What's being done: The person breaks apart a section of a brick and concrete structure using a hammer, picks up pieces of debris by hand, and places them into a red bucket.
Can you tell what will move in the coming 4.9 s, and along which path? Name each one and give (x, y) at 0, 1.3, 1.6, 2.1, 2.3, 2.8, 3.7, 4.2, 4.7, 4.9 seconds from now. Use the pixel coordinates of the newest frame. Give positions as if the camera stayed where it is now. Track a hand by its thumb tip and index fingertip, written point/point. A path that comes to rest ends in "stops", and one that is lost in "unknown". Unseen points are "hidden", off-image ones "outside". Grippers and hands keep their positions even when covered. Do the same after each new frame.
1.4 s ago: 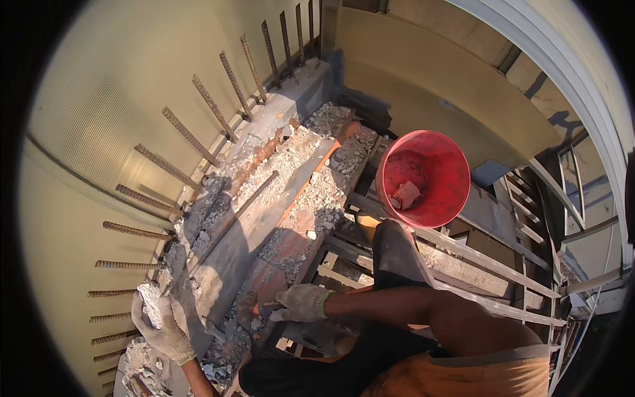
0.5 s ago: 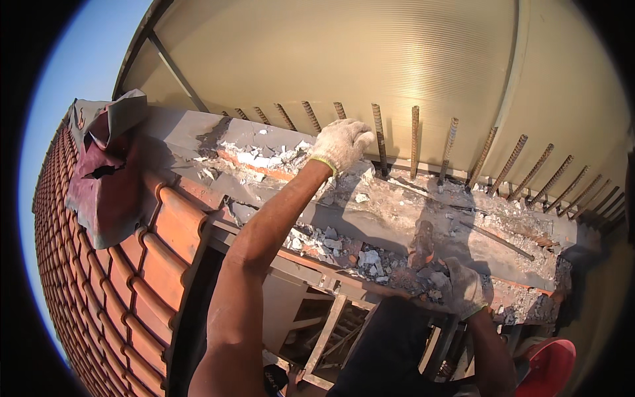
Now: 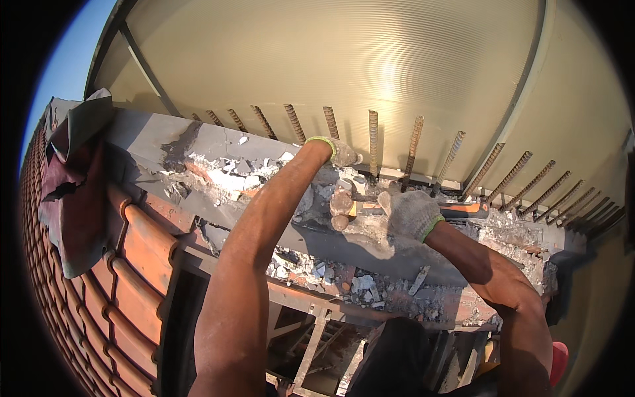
hammer with orange and black handle: (402, 208) (406, 203) (402, 199) (401, 209) (431, 248) (500, 331) (469, 345) (465, 352) hidden hidden
large flat mortar slab: (342, 179) (347, 178) (344, 178) (339, 168) (345, 171) (348, 165) (539, 311) (550, 361) hidden hidden
left hand: (364, 159)/(346, 160) (351, 159)/(330, 168) (349, 158)/(330, 166) (350, 144)/(328, 152) (355, 153)/(329, 156) (370, 152)/(336, 146) (537, 301)/(525, 281) (517, 328)/(518, 317) (317, 168)/(312, 162) (296, 173)/(294, 167)
right hand: (392, 215)/(395, 209) (398, 219)/(401, 211) (396, 211)/(397, 204) (401, 216)/(402, 210) (419, 263)/(423, 245) (483, 327)/(492, 319) (450, 346)/(455, 341) (445, 345)/(449, 342) (463, 351)/(468, 337) (464, 345)/(470, 330)

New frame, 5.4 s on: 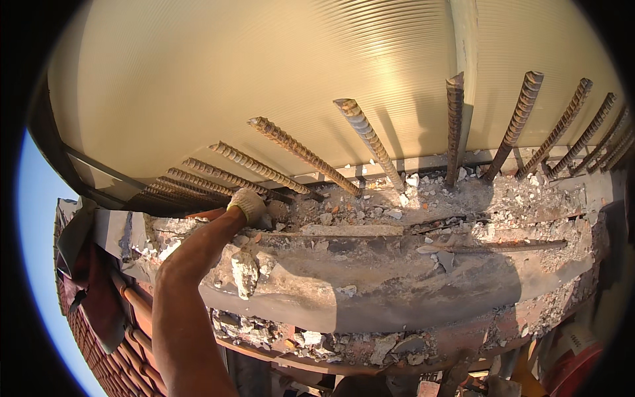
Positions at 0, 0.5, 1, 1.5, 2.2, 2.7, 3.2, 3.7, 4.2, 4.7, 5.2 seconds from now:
hammer with orange and black handle: hidden (483, 387) (486, 390) (489, 388) (348, 374) (272, 321) (250, 304) (249, 310) (256, 298) (300, 337) (401, 377)
red brick piece with mortar: hidden hidden hidden (162, 283) (182, 263) (188, 261) (189, 264) (192, 257) (186, 262) (181, 249) (178, 265)
left hand: (263, 220)/(255, 209) (253, 232)/(246, 196) unknown
right hand: (475, 391)/(487, 373) (456, 389)/(476, 379) (448, 387)/(461, 372) (469, 387)/(489, 376) (322, 376)/(344, 359) (254, 332)/(267, 303) (223, 314)/(239, 286) (229, 319)/(239, 290) (232, 312)/(247, 287) (271, 346)/(285, 323) (364, 383)/(391, 353)

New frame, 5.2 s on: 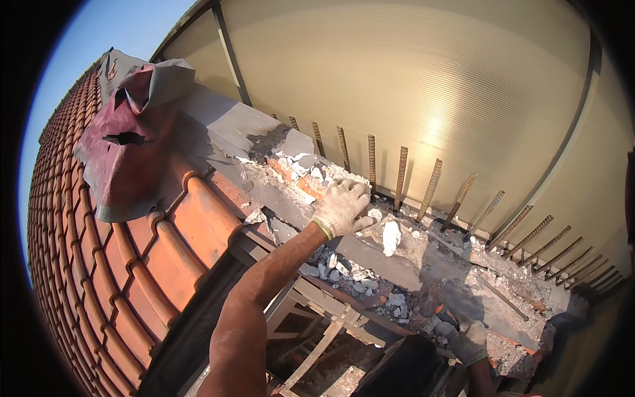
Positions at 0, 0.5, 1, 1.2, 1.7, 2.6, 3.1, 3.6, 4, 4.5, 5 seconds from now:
hammer with orange and black handle: (458, 331) (473, 359) (470, 371) hidden hidden hidden hidden hidden hidden (445, 382) (440, 388)
red brick piece with mortar: (347, 203) (347, 206) (354, 212) (350, 218) (353, 207) (332, 186) (323, 164) (314, 159) (346, 163) (350, 174) (350, 207)
left hand: (373, 220)/(366, 198) (359, 219)/(364, 194) (352, 221)/(367, 198) (346, 226)/(359, 206) (364, 221)/(359, 187) (346, 178)/(325, 181) (314, 141)/(320, 145) (313, 139)/(318, 144) (329, 140)/(333, 149) (337, 156)/(329, 163) (337, 186)/(348, 194)
right hand: (438, 332)/(449, 319) (462, 351)/(468, 356) (461, 370)/(463, 358) (458, 374)/(462, 364) (449, 378)/(453, 378) (444, 377)/(448, 375) (437, 378)/(441, 368) (435, 382)/(431, 375) (436, 382)/(432, 374) (431, 381)/(443, 384) (428, 380)/(435, 381)

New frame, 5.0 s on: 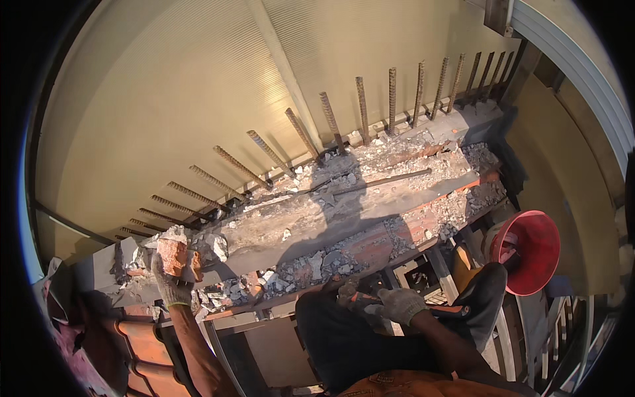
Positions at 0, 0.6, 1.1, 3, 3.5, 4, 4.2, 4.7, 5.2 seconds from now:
hammer with orange and black handle: (395, 304) (395, 316) (398, 303) (211, 233) (206, 247) (216, 254) (216, 223) (245, 240) (385, 267)
red brick piece with mortar: (177, 256) (518, 243) hidden hidden hidden hidden hidden hidden hidden
rough white mortar slab: hidden hidden (166, 239) (180, 232) (174, 239) (175, 236) (174, 235) (171, 236) (178, 227)
left hand: (161, 252)/(178, 244) (513, 220)/(501, 224) (325, 246)/(315, 239) (179, 220)/(179, 217) (170, 219)/(170, 230) (167, 217)/(169, 229) (164, 217)/(167, 229) (184, 236)/(173, 227) (189, 233)/(175, 220)
right hand: (371, 309)/(387, 300) (356, 316)/(361, 308) (377, 311)/(391, 298) (203, 256)/(209, 233) (203, 268)/(200, 243) (211, 263)/(209, 239) (210, 247)/(216, 227) (244, 256)/(245, 238) (370, 276)/(381, 267)

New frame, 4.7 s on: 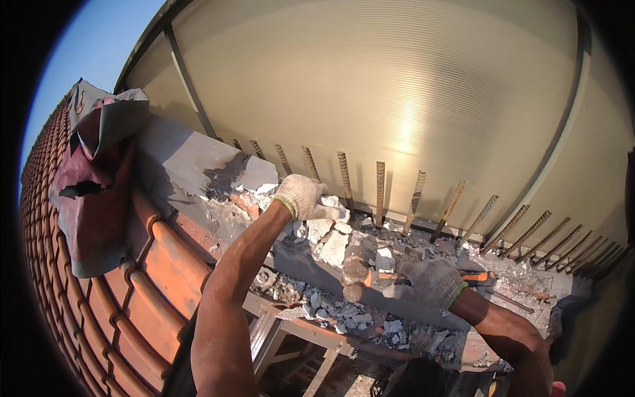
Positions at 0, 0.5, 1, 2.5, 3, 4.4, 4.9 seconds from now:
hammer with orange and black handle: (412, 279) (485, 371) (489, 381) outside (489, 383) (474, 309) hidden
oblong white mortar chunk: (384, 260) (384, 260) (384, 260) (384, 260) (384, 260) (377, 241) (551, 388)
rough white mortar slab: (331, 207) (342, 204) (352, 200) hidden hidden hidden hidden
left hand: (335, 216)/(322, 193) (338, 215)/(326, 188) (345, 210)/(331, 187) (546, 379)/(542, 371) (339, 249)/(319, 203) (392, 251)/(385, 228) (558, 384)/(552, 391)
right hand: (400, 293)/(409, 275) (475, 373)/(477, 369) (482, 384)/(482, 384) (468, 394)/(476, 390) (475, 389)/(485, 379) (456, 315)/(467, 304) unknown

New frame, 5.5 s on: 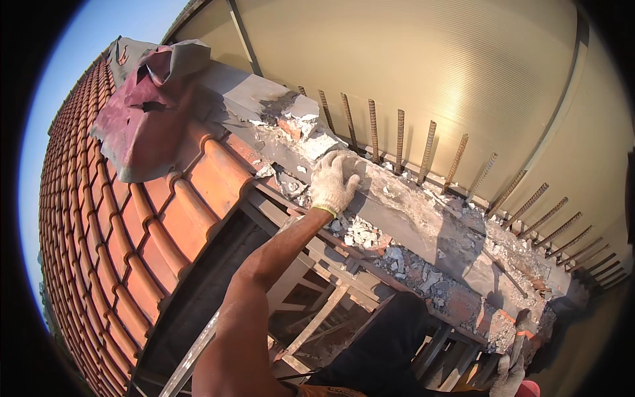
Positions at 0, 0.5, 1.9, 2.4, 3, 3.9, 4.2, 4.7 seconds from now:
hammer with orange and black handle: (516, 352) (387, 198) (327, 143) (325, 145) (345, 162) outside outside (479, 364)
flat grey cement piece: (304, 109) (304, 109) (304, 109) (304, 109) (314, 110) (445, 229) (530, 366) hidden
left hand: (357, 181)/(345, 159) (306, 105)/(307, 100) (311, 98)/(320, 90) (306, 98)/(313, 94) (318, 102)/(313, 96) (453, 234)/(451, 218) (534, 365)/(528, 357) (396, 207)/(376, 181)
right hand: (494, 346)/(499, 344) (381, 209)/(390, 196) (304, 149)/(322, 148) (298, 158)/(318, 150) (331, 170)/(350, 159) outside outside (463, 375)/(472, 364)

